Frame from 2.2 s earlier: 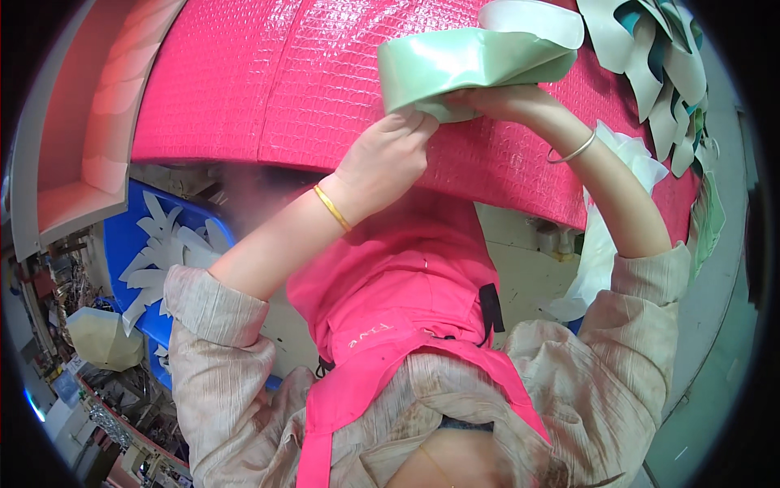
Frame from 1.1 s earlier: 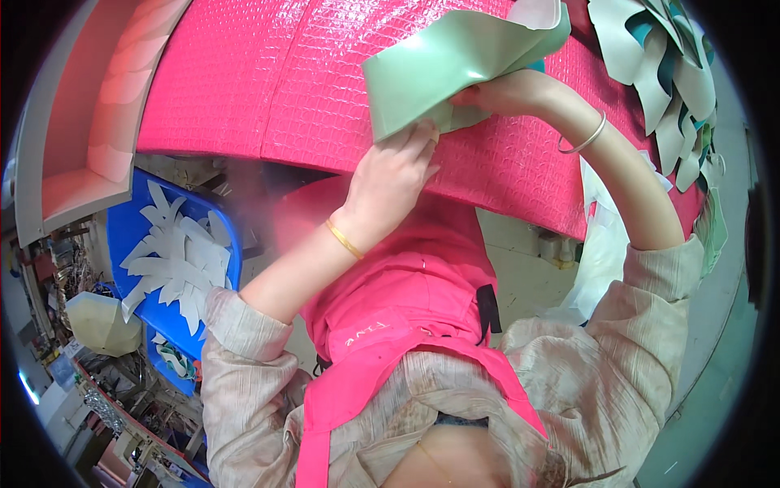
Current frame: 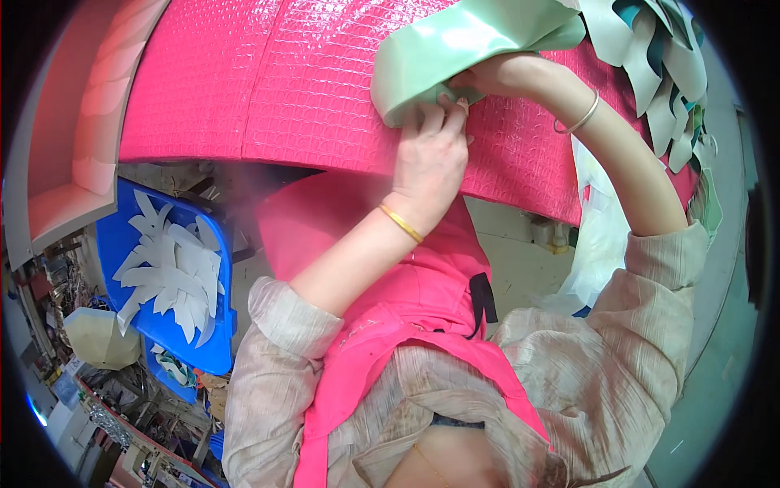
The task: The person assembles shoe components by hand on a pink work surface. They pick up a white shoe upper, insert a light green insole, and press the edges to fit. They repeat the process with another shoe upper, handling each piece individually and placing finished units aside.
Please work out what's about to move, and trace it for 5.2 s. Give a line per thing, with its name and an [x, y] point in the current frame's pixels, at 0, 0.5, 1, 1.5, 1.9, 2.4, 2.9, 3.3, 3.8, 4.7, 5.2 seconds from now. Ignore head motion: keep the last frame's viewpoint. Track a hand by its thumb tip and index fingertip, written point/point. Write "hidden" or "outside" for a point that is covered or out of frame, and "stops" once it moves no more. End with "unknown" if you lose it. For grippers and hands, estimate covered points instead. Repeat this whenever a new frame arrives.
white shoe upper with light green lining: [463, 44] [472, 42] [476, 36] [450, 14] [429, 30] [436, 77] [441, 57] [455, 68] [348, 70] [403, 105] [434, 158]
left hand: [459, 139]/[459, 101] [474, 135]/[470, 97] [472, 134]/[465, 93] [378, 129]/[372, 115] [417, 165]/[420, 138] [448, 187]/[447, 133] [476, 187]/[485, 142] [502, 174]/[501, 160] [312, 7]/outside [366, 15]/[343, 9] [434, 120]/[381, 90]
right hand: [459, 78]/[454, 70] [468, 75]/[468, 60] [471, 75]/[456, 60] [417, 142]/[406, 85] [501, 132]/[496, 125] [517, 167]/[518, 160] [516, 165]/[511, 145] [534, 94]/[521, 68] [397, 57]/[390, 54] [443, 96]/[417, 83] [479, 86]/[450, 76]

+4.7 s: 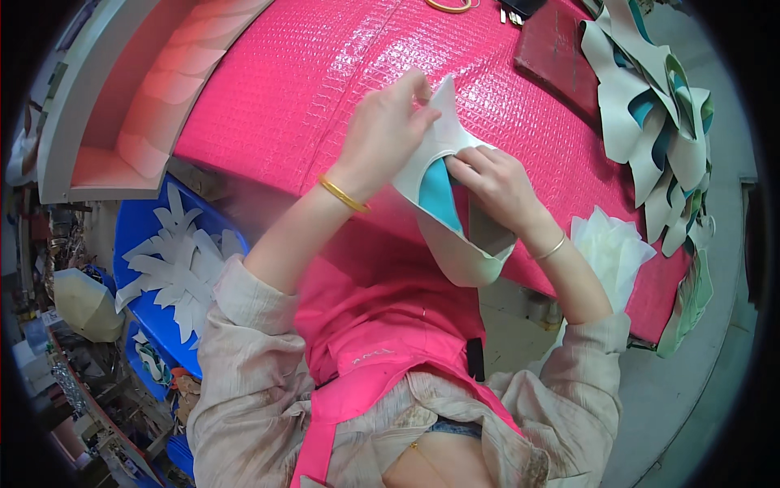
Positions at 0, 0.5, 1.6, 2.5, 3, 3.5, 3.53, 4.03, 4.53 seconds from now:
white shoe upper with light green lining: [445, 189] [461, 236] [433, 241] [451, 214] [424, 229] [427, 220] [426, 219] [424, 222] [421, 231]
left hand: [435, 110]/[419, 100] [468, 207]/[431, 174] [404, 173]/[399, 151] [449, 262]/[431, 264] [415, 183]/[406, 182] [384, 277]/[384, 292] [397, 282]/[398, 292] [420, 250]/[419, 209] [423, 254]/[413, 210]
right hand: [476, 185]/[458, 171] [505, 183]/[485, 172] [504, 166]/[495, 165] [469, 180]/[456, 149] [443, 207]/[431, 206] [434, 164]/[433, 160] [433, 162]/[432, 158] [427, 178]/[417, 169] [440, 189]/[433, 174]

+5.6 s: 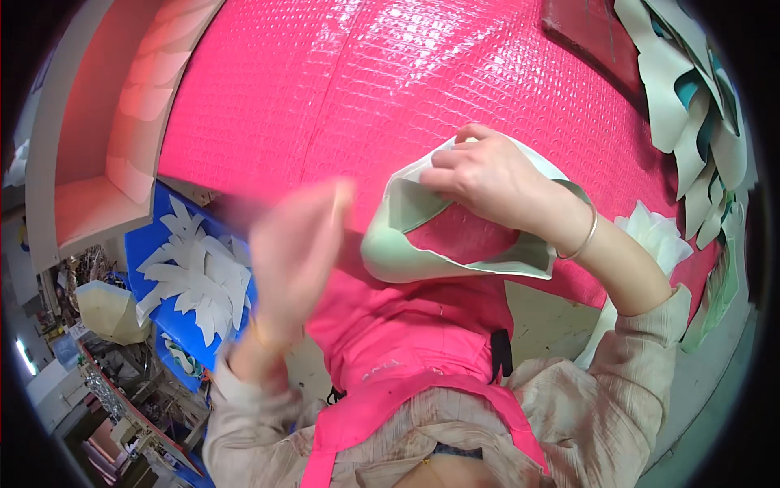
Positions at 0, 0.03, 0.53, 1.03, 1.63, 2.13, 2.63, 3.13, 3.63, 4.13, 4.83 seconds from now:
white shoe upper with light green lining: [433, 226] [433, 227] [441, 226] [445, 210] [426, 227] [426, 233] [433, 231] [443, 223] [452, 224] [452, 221] [491, 184]
left hand: [398, 278]/[392, 248] [406, 239]/[396, 211] [408, 160]/[396, 170] [426, 257]/[435, 234] [415, 244]/[415, 202] [434, 232]/[434, 187] [438, 223]/[436, 184] [453, 212]/[452, 174] [470, 204]/[475, 165] [479, 207]/[487, 167] [445, 290]/[445, 277]
right hand: [448, 189]/[440, 183] [449, 193]/[442, 187] [462, 226]/[449, 216] [430, 157]/[429, 149] [441, 164]/[440, 150] [439, 165]/[439, 152] [453, 158]/[457, 146] [475, 155]/[477, 138] [491, 157]/[507, 146] [502, 152]/[519, 152] [501, 147]/[514, 138]

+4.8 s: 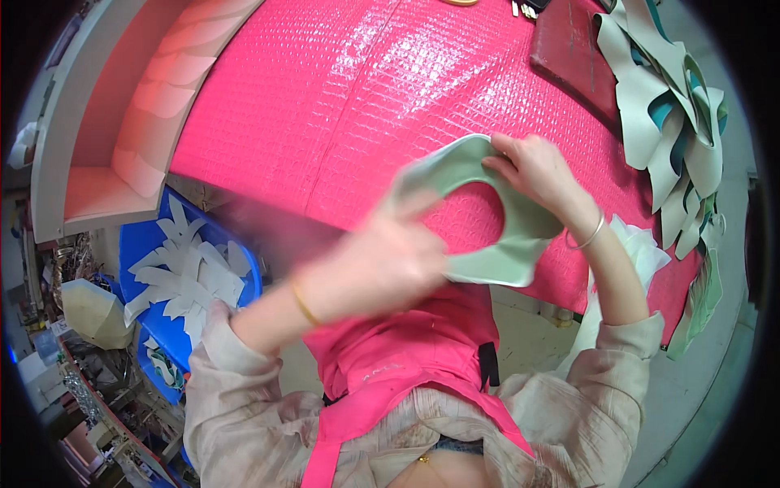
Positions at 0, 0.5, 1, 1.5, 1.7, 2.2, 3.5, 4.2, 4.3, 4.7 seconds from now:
white shoe upper with light green lining: [481, 195] [488, 219] [485, 232] [485, 228] [486, 228] [492, 223] [517, 221] [531, 196] [532, 200] [516, 214]
left hand: [442, 285]/[442, 272] [480, 238]/[475, 210] [471, 219]/[468, 191] [467, 208]/[474, 176] [474, 198]/[477, 180] [485, 189]/[492, 165] [495, 225]/[502, 193] [508, 204]/[511, 182] [516, 191]/[522, 167] [556, 173]/[552, 173]
right hand: [490, 166]/[501, 158] [494, 177]/[483, 160] [470, 150]/[464, 137] [480, 154]/[479, 138] [477, 150]/[479, 136] [495, 141]/[495, 126] [501, 169]/[504, 149] [550, 185]/[541, 162] [552, 187]/[543, 170] [547, 229]/[541, 211]

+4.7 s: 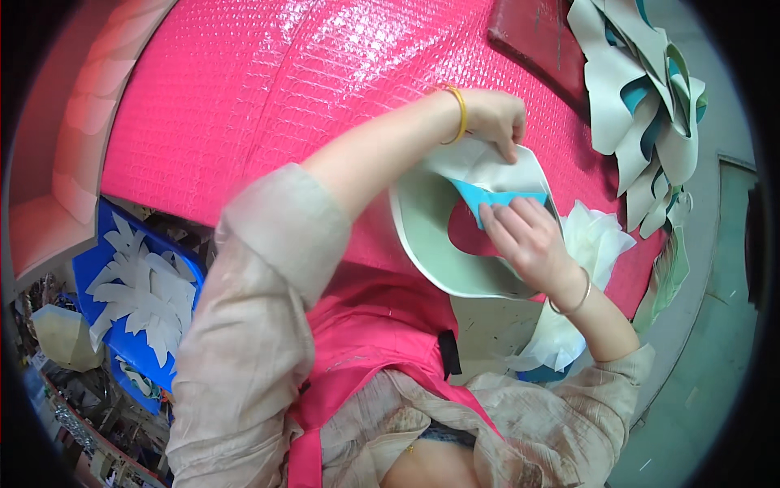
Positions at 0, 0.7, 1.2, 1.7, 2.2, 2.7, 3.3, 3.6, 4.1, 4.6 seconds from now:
white shoe upper with light green lining: [469, 207] [442, 188] [460, 190] [471, 184] [475, 189] [490, 193] [477, 227] [474, 224] [464, 200] [482, 242]
left hand: [515, 162]/[511, 160] [431, 232]/[430, 211] [426, 217]/[432, 183] [444, 199]/[450, 172] [444, 198]/[455, 169] [462, 202]/[474, 175] [451, 208]/[475, 193] [453, 205]/[478, 188] [426, 198]/[450, 170] [475, 213]/[466, 187]
right hand: [504, 226]/[497, 207] [471, 178]/[469, 160] [458, 152]/[477, 140] [463, 151]/[480, 135] [477, 170]/[480, 134] [516, 175]/[514, 135] [493, 253]/[473, 209] [489, 264]/[467, 225] [471, 256]/[479, 205] [505, 163]/[495, 147]

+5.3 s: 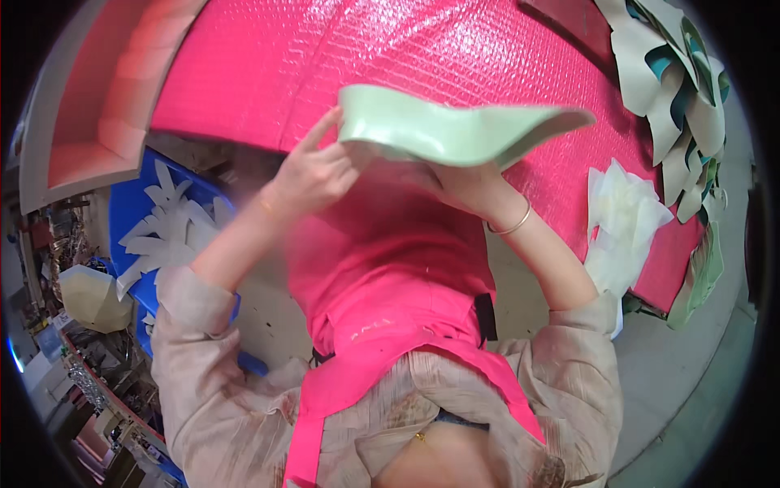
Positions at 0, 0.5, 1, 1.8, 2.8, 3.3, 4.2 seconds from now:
white shoe upper with light green lining: [451, 132] [463, 121] [434, 166] [368, 142] [363, 147] [360, 146] [364, 156]
left hand: [348, 170]/[369, 147] [381, 157]/[405, 142] [377, 115]/[375, 98] [331, 117]/[312, 123] [314, 102]/[307, 113] [375, 226]/[385, 205] [313, 130]/[309, 123]
right hand: [409, 179]/[396, 131] [467, 187]/[450, 146] [456, 148]/[423, 111] [371, 108]/[354, 91] [356, 125]/[356, 111] [347, 124]/[350, 99] [367, 130]/[370, 105]

